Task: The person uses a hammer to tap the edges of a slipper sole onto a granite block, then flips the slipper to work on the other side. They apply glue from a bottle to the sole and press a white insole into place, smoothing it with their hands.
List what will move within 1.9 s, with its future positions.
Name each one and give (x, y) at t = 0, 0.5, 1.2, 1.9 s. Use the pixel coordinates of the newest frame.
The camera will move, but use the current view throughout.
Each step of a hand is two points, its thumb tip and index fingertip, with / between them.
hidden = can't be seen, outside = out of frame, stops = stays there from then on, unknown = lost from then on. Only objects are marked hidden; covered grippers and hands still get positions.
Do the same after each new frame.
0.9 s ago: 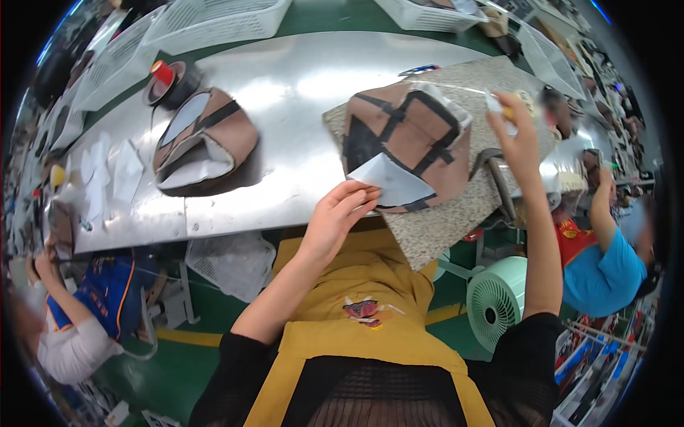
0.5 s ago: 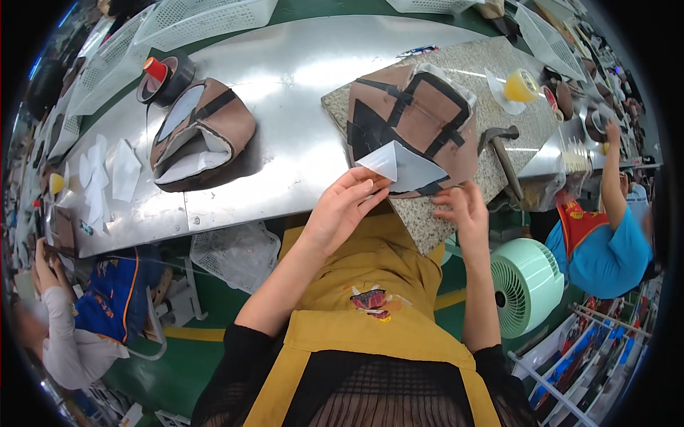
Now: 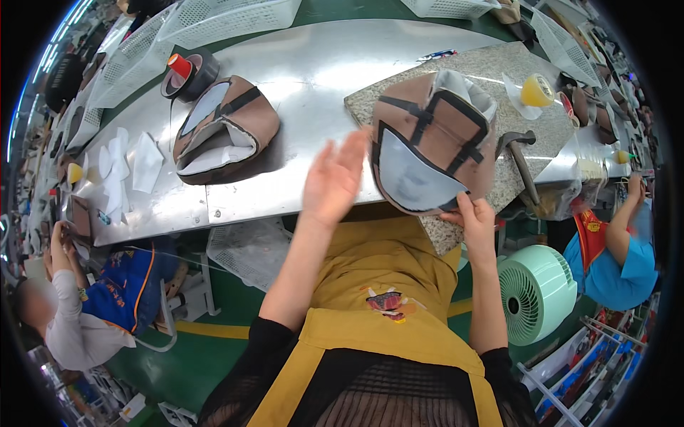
brown shoe upper with black straps: (436, 139) (439, 147) (440, 148) (406, 142)
white fabric insert: (414, 179) (420, 191) (428, 192) (434, 131)
left hand: (325, 142)/(352, 129) (405, 162)/(392, 146) (384, 140)/(394, 137) (342, 95)/(371, 104)
right hand: (463, 194)/(453, 196) (468, 201)/(457, 197) (487, 192)/(465, 180) (492, 193)/(471, 189)

